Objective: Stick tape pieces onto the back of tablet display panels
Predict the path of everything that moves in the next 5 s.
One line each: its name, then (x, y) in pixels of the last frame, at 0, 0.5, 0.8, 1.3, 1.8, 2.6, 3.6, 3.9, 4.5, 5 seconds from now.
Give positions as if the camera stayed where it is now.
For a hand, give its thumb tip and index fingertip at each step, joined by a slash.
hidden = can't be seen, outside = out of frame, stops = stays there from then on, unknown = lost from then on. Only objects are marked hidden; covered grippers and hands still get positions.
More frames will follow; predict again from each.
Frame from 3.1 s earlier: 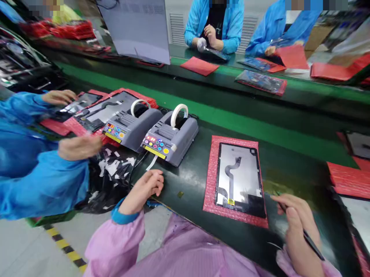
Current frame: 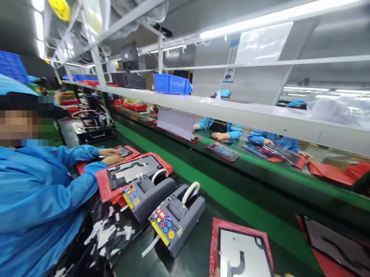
tablet display panel on red bubble sleeve: (243, 258) (256, 246) (241, 186) (237, 178) stops
tablet display panel on red bubble sleeve: (338, 246) (338, 246) (338, 246) (312, 220) (297, 207) outside outside outside stops
black tweezers: hidden (295, 254) (263, 185) hidden hidden outside outside outside outside outside

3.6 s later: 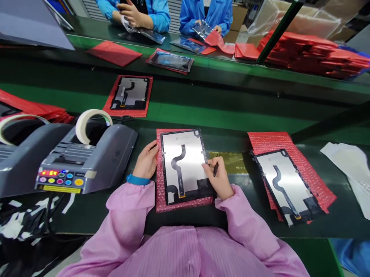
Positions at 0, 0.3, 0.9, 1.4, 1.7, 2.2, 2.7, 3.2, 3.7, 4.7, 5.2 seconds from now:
black tweezers: (215, 169) (236, 170) (243, 168) (212, 196) (205, 198) (202, 197) (203, 198) (202, 198) (204, 198) (198, 197) (184, 164)
white tape strip: (69, 203) (69, 203) hidden hidden hidden hidden hidden hidden hidden (157, 205) (171, 173)
small yellow tape piece: hidden hidden hidden (189, 194) (180, 194) (179, 193) (179, 194) (180, 194) (180, 194) (176, 197) (176, 197)
left hand: (161, 145)/(159, 141) (159, 156)/(154, 142) (180, 204)/(185, 187) (177, 206)/(182, 187) (178, 205)/(182, 188) (177, 205)/(181, 189) (176, 204)/(181, 189) (175, 204)/(182, 200) (174, 203)/(183, 198) (146, 216)/(149, 211) (166, 195)/(175, 182)
right hand: (202, 164)/(211, 166) (222, 161)/(222, 163) (230, 160)/(236, 165) (203, 189)/(209, 196) (191, 193)/(197, 200) (188, 193)/(193, 199) (188, 195)/(193, 201) (188, 193)/(194, 200) (190, 193)/(195, 200) (181, 202)/(187, 199) (168, 167)/(184, 165)

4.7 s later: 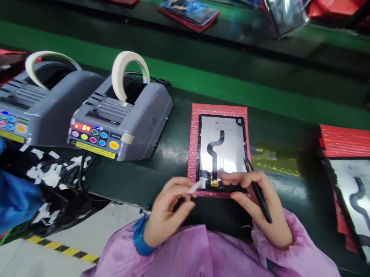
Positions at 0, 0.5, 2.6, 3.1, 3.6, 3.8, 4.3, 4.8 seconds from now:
tablet display panel on red bubble sleeve: hidden outside outside outside outside (242, 153) (202, 164) (207, 159)
black tweezers: (258, 192) (236, 145) (286, 75) (328, 74) outside (367, 191) (289, 170) (292, 175)
partly used clear sheet of yellow tape pieces: (275, 162) (275, 162) (275, 162) (275, 162) (275, 162) (275, 162) (258, 154) (270, 161)
white tape strip: (194, 187) (215, 153) hidden hidden hidden hidden hidden hidden
left hand: (185, 199)/(189, 193) (205, 179)/(217, 166) unknown
right hand: (230, 193)/(239, 191) (214, 145)/(233, 147) (279, 71)/(287, 67) unknown

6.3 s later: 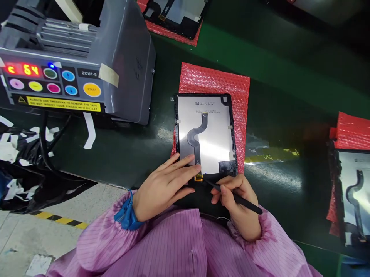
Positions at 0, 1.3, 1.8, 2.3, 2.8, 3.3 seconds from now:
tablet display panel on red bubble sleeve: (205, 138) (205, 138) (205, 138) (205, 138) (205, 138) (199, 143)
black tweezers: (236, 197) (243, 199) (255, 187) (218, 132) (208, 129) (231, 113)
white tape strip: (90, 131) (90, 131) (194, 174) (193, 144) (188, 139) hidden
left hand: (194, 189)/(202, 168) (126, 181)/(142, 156) (181, 186)/(182, 185) (168, 161)/(178, 152) (178, 159)/(187, 153) (185, 174)/(190, 159)
right hand: (220, 186)/(225, 194) (235, 191)/(230, 188) (219, 200)/(239, 195) (193, 140)/(213, 135) (187, 136)/(203, 131) (217, 107)/(232, 108)

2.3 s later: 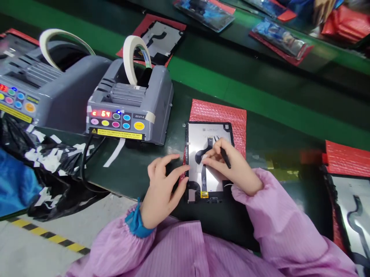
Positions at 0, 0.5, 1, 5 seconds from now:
tablet display panel on red bubble sleeve: (210, 162) (210, 162) (206, 162) outside
black tweezers: (224, 154) (215, 150) (234, 138) hidden
left hand: (182, 177)/(190, 169) (189, 175)/(196, 170) (195, 190)/(199, 175) unknown
right hand: (203, 159)/(220, 157) (197, 155)/(211, 153) (222, 133)/(234, 135) unknown

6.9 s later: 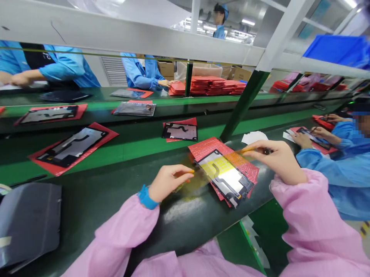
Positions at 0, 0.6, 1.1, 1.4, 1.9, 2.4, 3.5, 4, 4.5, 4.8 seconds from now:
tablet display panel on red bubble sleeve: (180, 131) (180, 131) (180, 131) (180, 131) (180, 131) (140, 135) (112, 232) (123, 225) (130, 214) (134, 210)
black tweezers: (265, 151) (251, 136) (228, 146) (219, 151) (208, 156) (171, 147) (177, 206) (185, 199) (178, 191) (182, 198)
full sheet of yellow tape pieces: (217, 167) (196, 147) (166, 172) (171, 171) (182, 165) (172, 166) stops
partly used clear sheet of yellow tape pieces: (185, 199) (185, 199) (185, 199) (185, 199) (185, 199) (185, 199) (185, 199) (174, 188) (164, 188) (164, 188)
left hand: (192, 175)/(193, 175) (152, 154)/(153, 155) (151, 182)/(156, 175) (167, 190)/(171, 174) (174, 182)/(179, 169) (171, 181)/(172, 170) (109, 249)/(114, 239) (113, 242)/(115, 235) (113, 238)/(108, 222) (127, 265)/(136, 241)
right hand: (243, 152)/(243, 154) (232, 139)/(234, 140) (191, 166)/(187, 160) (199, 159)/(199, 152) (207, 156)/(207, 147) (170, 149)/(168, 146) (168, 202)/(158, 205) (177, 201)/(179, 201) (177, 191)/(172, 185) (170, 201)/(176, 198)

